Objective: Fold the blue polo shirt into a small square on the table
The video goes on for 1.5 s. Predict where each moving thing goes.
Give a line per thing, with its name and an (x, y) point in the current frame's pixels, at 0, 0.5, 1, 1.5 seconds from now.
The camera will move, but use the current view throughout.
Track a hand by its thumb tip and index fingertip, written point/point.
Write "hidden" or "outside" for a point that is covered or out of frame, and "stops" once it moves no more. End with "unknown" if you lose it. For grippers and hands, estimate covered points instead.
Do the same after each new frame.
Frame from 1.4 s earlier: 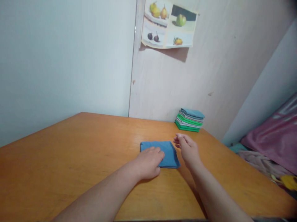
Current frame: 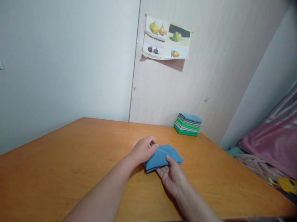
folded blue polo shirt: (162, 158) (163, 163) (161, 165) (184, 146)
left hand: (158, 147)/(157, 148) (154, 140)/(156, 152) (160, 150)/(162, 151) (159, 147)/(158, 152)
right hand: (165, 157)/(163, 154) (172, 159)/(168, 156) (170, 168)/(167, 161) (193, 147)/(190, 142)

